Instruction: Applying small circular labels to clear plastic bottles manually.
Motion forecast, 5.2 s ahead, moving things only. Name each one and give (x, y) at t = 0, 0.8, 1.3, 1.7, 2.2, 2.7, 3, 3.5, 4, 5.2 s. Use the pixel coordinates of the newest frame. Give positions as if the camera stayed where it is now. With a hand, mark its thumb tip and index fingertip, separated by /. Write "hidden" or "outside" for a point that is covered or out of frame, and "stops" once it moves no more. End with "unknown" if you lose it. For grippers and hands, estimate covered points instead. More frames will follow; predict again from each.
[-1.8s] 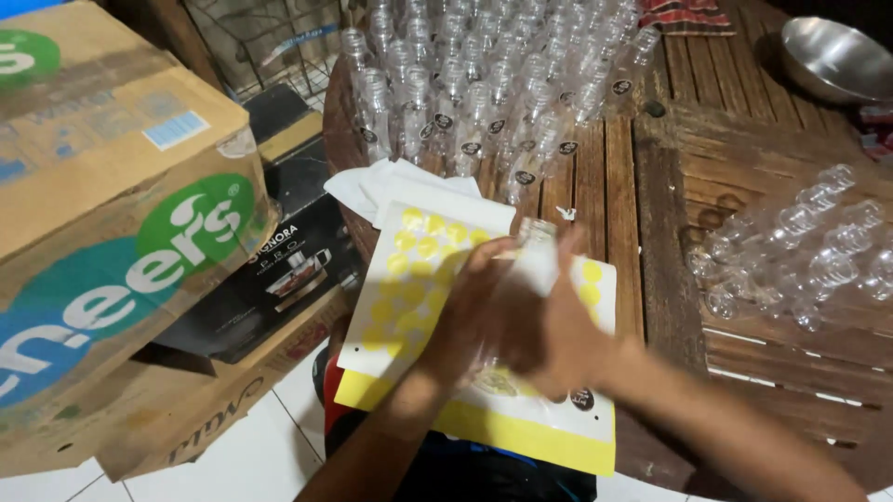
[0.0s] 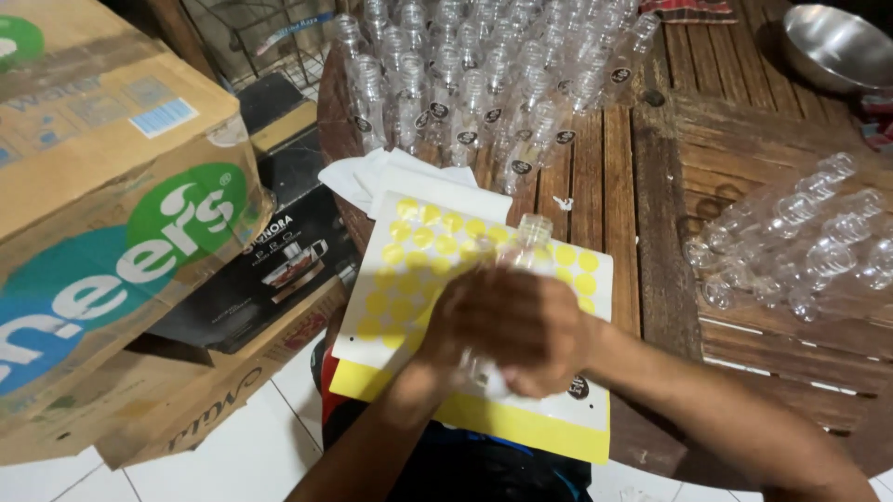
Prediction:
clear plastic bottle with round black label: (505, 304) (505, 290) (493, 302) (504, 294) (492, 312) (505, 310) (508, 312) (503, 302) (501, 287) (497, 287)
crumpled white tissue: (488, 376) (507, 278) (517, 261) (502, 314) (514, 288) (538, 234) (527, 278) (520, 225) (506, 313) (521, 278)
left hand: (477, 272)/(483, 291) (495, 244)/(510, 258) (495, 271)/(511, 248) (490, 271)/(506, 242) (471, 261)/(492, 237) (489, 256)/(508, 249) (489, 265)/(516, 250) (482, 257)/(510, 260) (490, 252)/(485, 279) (479, 285)/(467, 284)
right hand: (516, 329)/(467, 302) (498, 344)/(485, 332) (499, 313)/(484, 293) (493, 340)/(462, 329) (497, 301)/(473, 284) (508, 306)/(464, 289) (538, 253)/(492, 229) (499, 268)/(462, 256) (497, 355)/(459, 344) (508, 371)/(461, 341)

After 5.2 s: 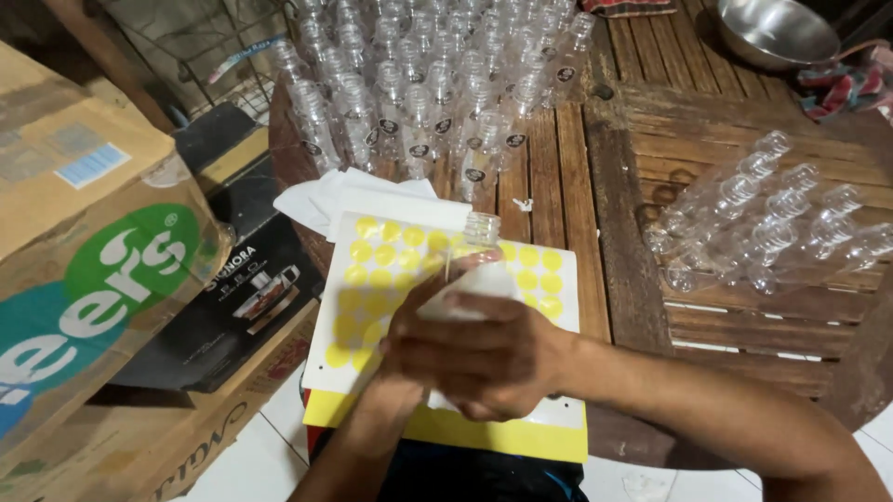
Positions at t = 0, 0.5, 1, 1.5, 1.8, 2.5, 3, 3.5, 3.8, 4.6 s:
clear plastic bottle with round black label: (467, 300) (472, 305) (474, 338) (466, 331) (481, 345) (465, 332) (458, 301) (468, 316) (453, 363) (454, 356)
crumpled white tissue: (472, 296) (473, 300) (488, 333) (494, 291) (516, 280) (457, 313) (447, 367) (461, 378) (486, 319) (471, 314)
left hand: (450, 300)/(438, 300) (479, 286)/(466, 333) (469, 302)/(476, 311) (465, 312)/(470, 324) (470, 297)/(499, 312) (448, 290)/(455, 266) (438, 270)/(472, 265) (456, 303)/(471, 280) (465, 300)/(495, 337) (458, 293)/(483, 310)
right hand: (462, 392)/(420, 364) (445, 396)/(413, 384) (478, 327)/(444, 312) (501, 255)/(504, 255) (515, 232)/(513, 224) (454, 308)/(440, 222) (438, 388)/(388, 348) (433, 332)/(403, 341) (466, 268)/(434, 274) (462, 260)/(427, 231)

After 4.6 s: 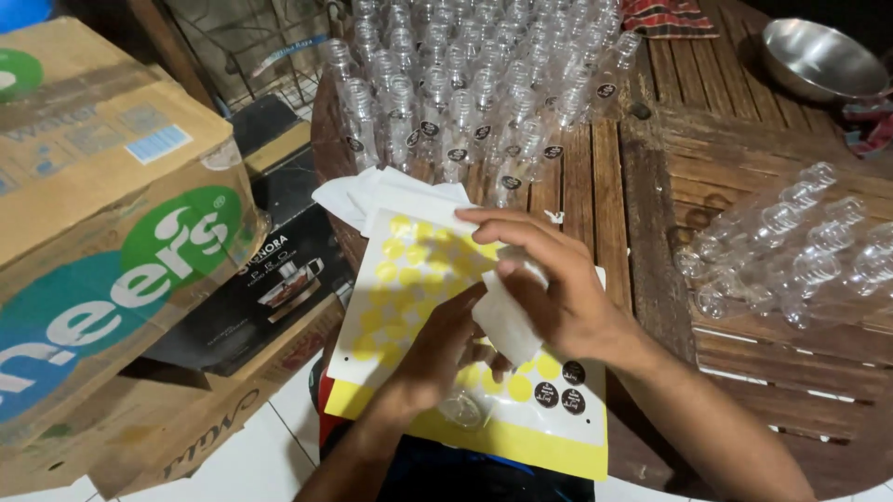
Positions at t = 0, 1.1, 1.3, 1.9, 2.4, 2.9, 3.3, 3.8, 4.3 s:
clear plastic bottle with round black label: (484, 356) (459, 274) (452, 279) (429, 255) (428, 266) (421, 268) (418, 281) (450, 279) (481, 276)
crumpled white tissue: (509, 314) (506, 291) (532, 258) (477, 287) (457, 287) (453, 298) (440, 336) (446, 336) (504, 272)
left hand: (492, 294)/(515, 313) (419, 314)/(422, 228) (476, 315)/(430, 212) (395, 215)/(438, 222) (391, 231)/(429, 240) (393, 232)/(426, 244) (383, 231)/(418, 244) (413, 233)/(452, 247) (451, 236)/(500, 239)
right hand: (502, 261)/(474, 229) (519, 248)/(473, 245) (552, 235)/(509, 196) (501, 326)/(483, 304) (481, 357)/(467, 312) (475, 373)/(457, 323) (473, 392)/(449, 340) (476, 399)/(449, 358) (528, 368)/(499, 304)

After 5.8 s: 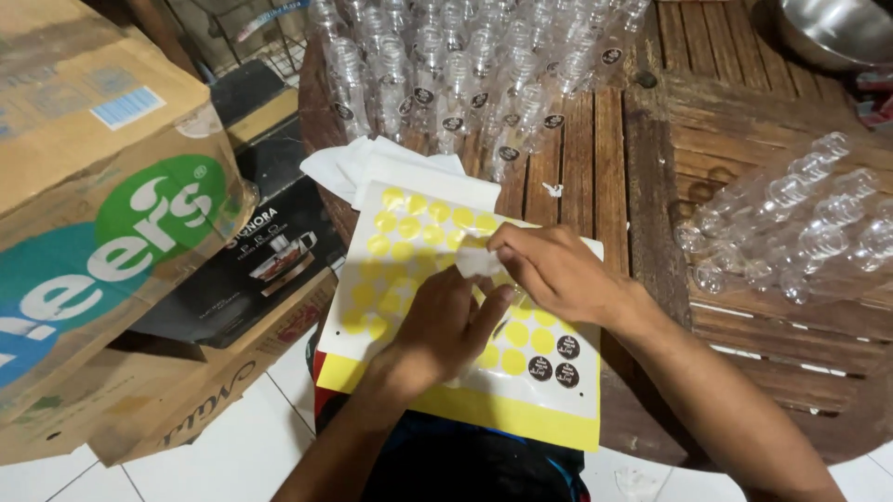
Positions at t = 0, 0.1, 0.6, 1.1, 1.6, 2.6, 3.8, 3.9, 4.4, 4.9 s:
clear plastic bottle with round black label: (486, 300) (486, 302) (470, 319) (476, 319) (481, 326) (463, 361) (466, 355) (480, 365) (477, 286) (556, 255)
crumpled white tissue: (479, 261) (480, 259) (504, 243) (529, 231) (514, 251) (512, 300) (514, 254) (492, 281) (558, 248) (627, 222)
left hand: (507, 294)/(495, 301) (507, 295)/(487, 287) (472, 270)/(493, 269) (476, 273)/(497, 276) (489, 290)/(503, 284) (479, 295)/(505, 330) (462, 293)/(513, 319) (495, 307)/(504, 337) (478, 281)/(469, 241) (494, 275)/(495, 250)
right hand: (506, 252)/(496, 263) (507, 247)/(500, 263) (544, 221)/(496, 234) (537, 225)/(532, 226) (539, 256)/(516, 235) (534, 314)/(495, 274) (525, 248)/(490, 242) (507, 263)/(479, 260) (556, 229)/(533, 216) (604, 200)/(589, 187)

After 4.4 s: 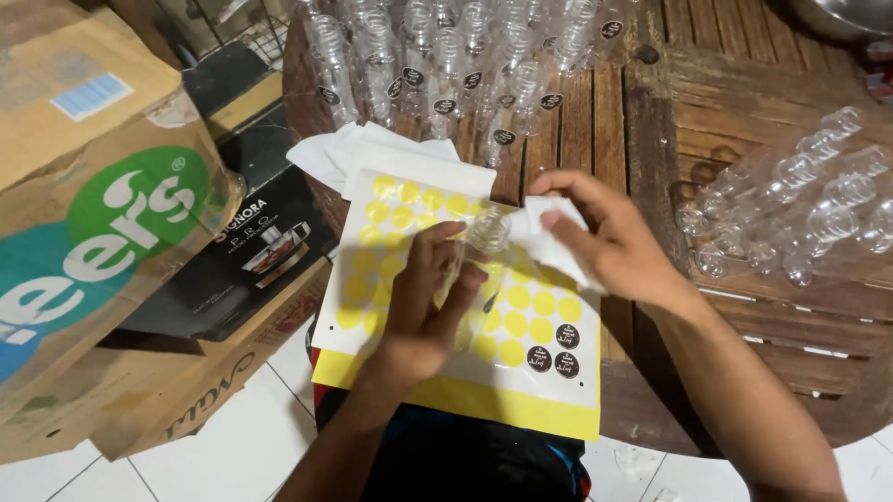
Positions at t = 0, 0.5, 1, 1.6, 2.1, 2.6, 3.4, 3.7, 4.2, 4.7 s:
clear plastic bottle with round black label: (472, 279) (553, 246) (622, 61) (615, 20) hidden hidden hidden hidden hidden hidden
crumpled white tissue: (555, 237) (628, 209) (682, 59) (645, 39) (629, 150) (622, 270) stops
clear plastic bottle: hidden hidden hidden hidden hidden hidden (768, 192) (797, 177) (766, 195) (756, 198)
clear plastic bottle: hidden hidden hidden hidden hidden hidden (776, 244) (771, 243) outside (883, 180)
left hand: (472, 275)/(463, 232) (489, 267)/(490, 240) (506, 293)/(496, 267) (509, 287)/(497, 269) (516, 295)/(499, 271) (556, 303)/(542, 251) (790, 211)/(758, 161) (847, 191)/(769, 181) (798, 200)/(758, 174) (781, 224)/(746, 187)
right hand: (553, 218)/(529, 205) (604, 186)/(588, 173) (659, 20)/outside (626, 11)/outside (618, 124)/(601, 100) (680, 243)/(657, 202) (830, 231)/(822, 206) (836, 269)/(814, 220) outside outside

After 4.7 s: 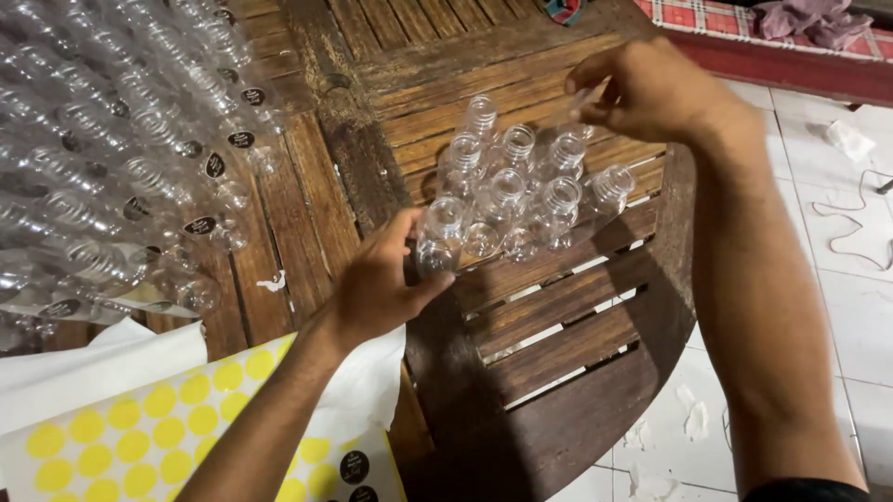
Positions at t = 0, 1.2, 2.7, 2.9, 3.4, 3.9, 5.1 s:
clear plastic bottle: (441, 237) (296, 328) (260, 290) (248, 298) stops
clear plastic bottle: (575, 128) (547, 157) stops
sticker sheet with yellow circles and black labels: (195, 449) (195, 449) (195, 449) (195, 449) (195, 449) (166, 501) outside
left hand: (453, 275)/(434, 223) (283, 401)/(278, 325) outside/(273, 490) outside/(270, 494) outside outside outside
right hand: (578, 118)/(570, 92) (350, 373)/(281, 299) (237, 297)/(233, 237) (230, 306)/(227, 238) outside outside outside

